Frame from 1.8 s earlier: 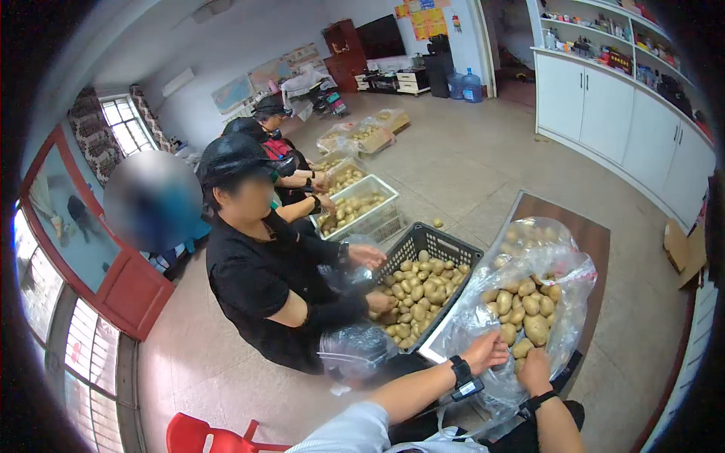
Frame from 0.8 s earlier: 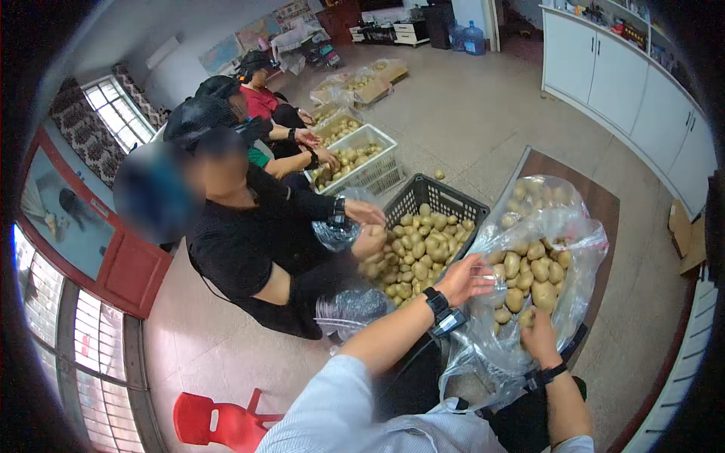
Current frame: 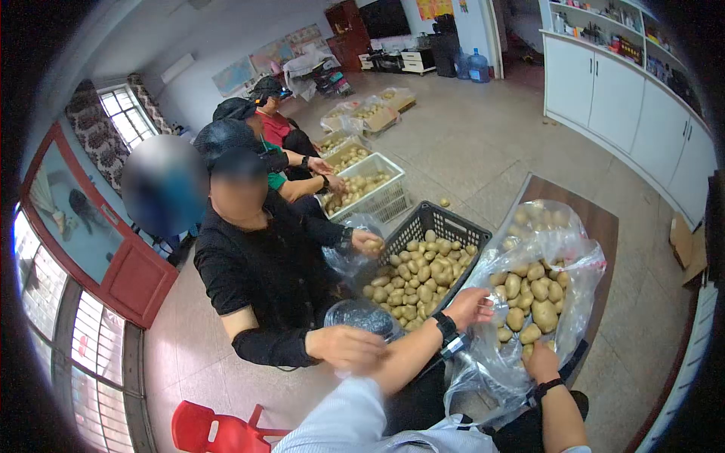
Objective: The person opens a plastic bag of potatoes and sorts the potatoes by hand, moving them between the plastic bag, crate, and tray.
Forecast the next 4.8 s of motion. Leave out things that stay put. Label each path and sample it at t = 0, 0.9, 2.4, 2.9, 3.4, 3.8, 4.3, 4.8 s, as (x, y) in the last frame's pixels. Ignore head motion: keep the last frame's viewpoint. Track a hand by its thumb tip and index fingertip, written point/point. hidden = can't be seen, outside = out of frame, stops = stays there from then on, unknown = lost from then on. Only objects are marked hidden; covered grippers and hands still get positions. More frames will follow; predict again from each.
oval yellow potato: (529, 352) (535, 342) (461, 284) (434, 281) (427, 279) hidden hidden hidden
oval yellow potato: hidden (524, 358) hidden (526, 353) (524, 354) (539, 340) (518, 327) (492, 303)
left hand: (487, 289)/(488, 293) (494, 295)/(493, 299) (463, 277)/(463, 276) (430, 269)/(435, 271) (421, 272)/(425, 272) (417, 272)/(421, 277) (492, 288)/(492, 298) (491, 287)/(494, 294)
right hand: (526, 355)/(536, 344) (531, 343)/(543, 336) (527, 348)/(528, 345) (525, 357)/(531, 349) (521, 360)/(532, 345) (531, 345)/(542, 331) (514, 327)/(515, 324) (528, 330)/(534, 326)

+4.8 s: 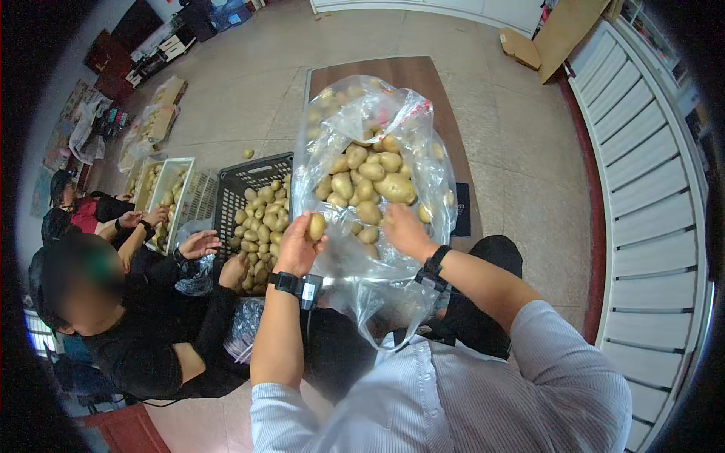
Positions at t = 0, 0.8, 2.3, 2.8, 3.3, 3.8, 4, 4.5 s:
oval yellow potato: (426, 212) hidden (411, 228) stops
small yellow potato: (368, 234) (368, 234) (368, 234) (366, 234) (335, 237) (280, 238) (278, 241) hidden
left hand: (306, 210)/(317, 214) (265, 230)/(272, 230) (274, 227)/(278, 227) (317, 216)/(324, 217) (323, 219)/(333, 221) (268, 231)/(273, 227) (267, 234)/(269, 232) (285, 249)/(275, 254)
right hand: (381, 220)/(387, 210) (414, 204)/(431, 186) (404, 242)/(402, 238) (362, 239)/(360, 230) (353, 229)/(352, 225) (387, 232)/(382, 214) (390, 234)/(386, 222) (388, 228)/(389, 213)

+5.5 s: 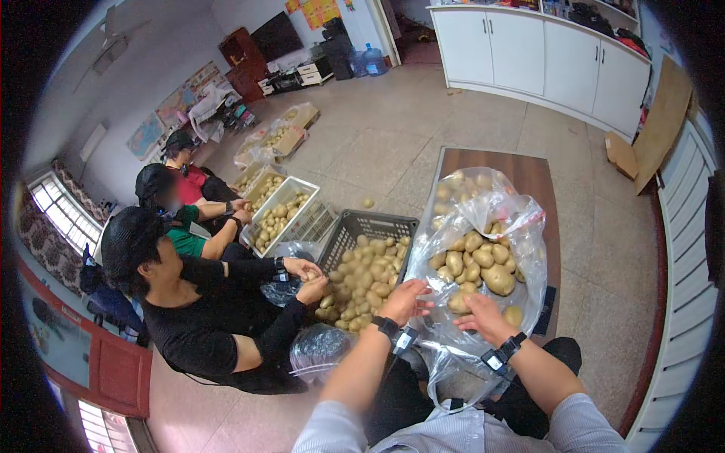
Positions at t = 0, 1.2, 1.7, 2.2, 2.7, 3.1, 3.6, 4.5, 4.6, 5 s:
oval yellow potato: (512, 316) hidden hidden (495, 317) (492, 316) (488, 312) (480, 304) (404, 297) (396, 293) (374, 297)
plump yellow potato: (460, 302) (398, 286) (380, 291) hidden hidden hidden hidden hidden hidden hidden
left hand: (423, 278)/(426, 280) (397, 279)/(397, 275) (390, 294)/(375, 285) (387, 295)/(372, 293) (383, 299)/(369, 297) (386, 283)/(384, 282) (401, 280)/(402, 279) (404, 278)/(413, 283) (404, 294)/(400, 280) (367, 285)/(372, 286)
right hand: (468, 295)/(462, 295) (494, 314)/(498, 299) (503, 315)/(506, 302) (497, 321)/(501, 305) (493, 323)/(497, 306) (487, 319)/(493, 303) (473, 311)/(478, 299) (456, 308)/(457, 304) (466, 312)/(468, 305) (454, 343)/(452, 340)

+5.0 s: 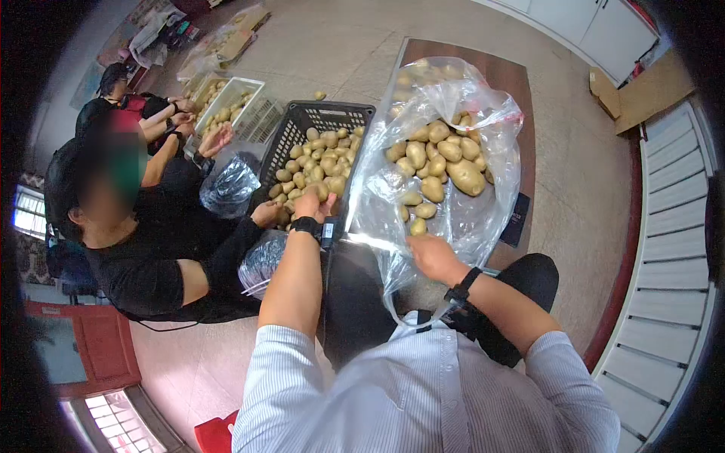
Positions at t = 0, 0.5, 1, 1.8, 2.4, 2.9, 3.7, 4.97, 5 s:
small yellow potato: (418, 226) (418, 226) (420, 219) (424, 206) (428, 206) (416, 203) (385, 191) hidden hidden
left hand: (315, 181)/(321, 181) (368, 178)/(371, 172) (387, 210)/(381, 206) (388, 200)/(384, 199) (392, 194)/(390, 192) (401, 192)/(396, 194) (381, 175)/(387, 179) (332, 195)/(321, 197) (332, 196)/(321, 197)
right hand: (417, 247)/(415, 243) (409, 251)/(406, 247) (413, 230)/(407, 224) (407, 223)/(407, 222) (418, 229)/(414, 222) (420, 204)/(413, 196) (412, 205)/(413, 203) (436, 228)/(435, 219) (436, 228)/(435, 219)

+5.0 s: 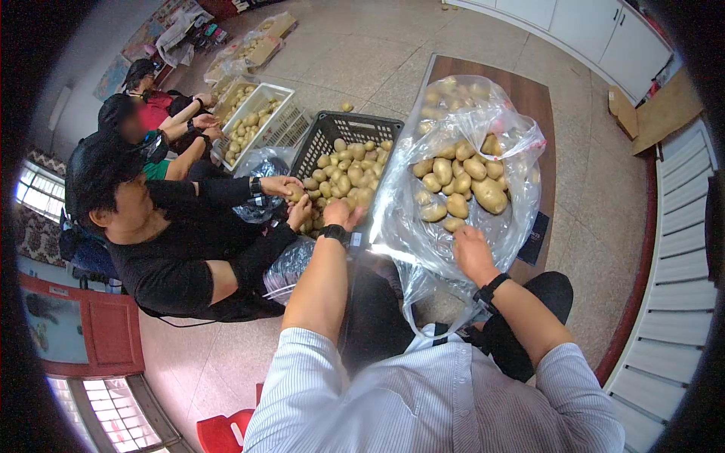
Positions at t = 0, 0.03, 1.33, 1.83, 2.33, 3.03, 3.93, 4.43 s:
small yellow potato: (453, 224) (453, 224) (436, 228) (408, 218) (366, 202) (349, 203) hidden hidden
elongated yellow potato: hidden hidden hidden hidden hidden (453, 223) (442, 221) (436, 221)
left hand: (360, 207)/(349, 208) (359, 208)/(348, 207) (395, 192)/(397, 194) (415, 203)/(421, 206) (358, 185)/(365, 190) (343, 191)/(348, 194) (346, 208)/(342, 212) (362, 189)/(362, 189)
right hand: (459, 244)/(459, 235) (459, 244)/(459, 235) (437, 220)/(439, 225) (413, 214)/(411, 215) (418, 213)/(428, 197) (391, 238)/(395, 217) (437, 220)/(431, 210) (441, 228)/(440, 214)

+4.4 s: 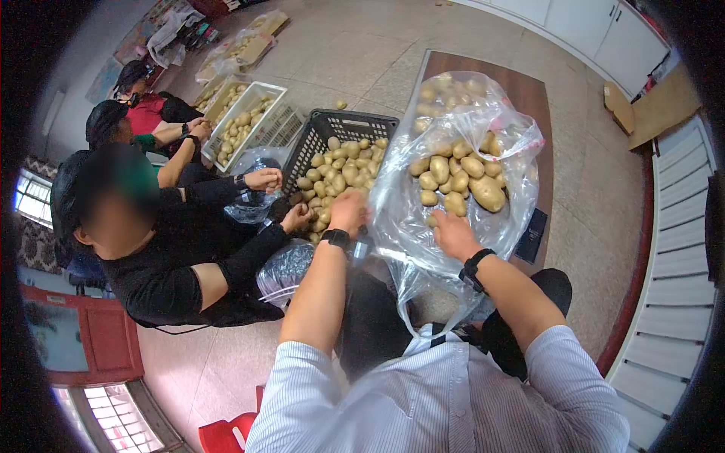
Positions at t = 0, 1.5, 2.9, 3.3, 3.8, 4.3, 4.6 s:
elongated yellow potato: (434, 221) (371, 201) hidden hidden hidden hidden hidden
round yellow potato: (428, 198) (447, 241) (441, 223) (407, 220) (362, 204) (347, 207) hidden
left hand: (358, 189)/(357, 189) (361, 187)/(370, 187) (348, 194)/(351, 195) (394, 195)/(401, 207) (350, 189)/(357, 190) (345, 196)/(344, 196) (357, 213)/(349, 201)
right hand: (438, 228)/(438, 214) (453, 235)/(451, 227) (434, 228)/(439, 212) (406, 222)/(404, 204) (446, 235)/(455, 216) (514, 235)/(537, 227) (500, 233)/(510, 237)

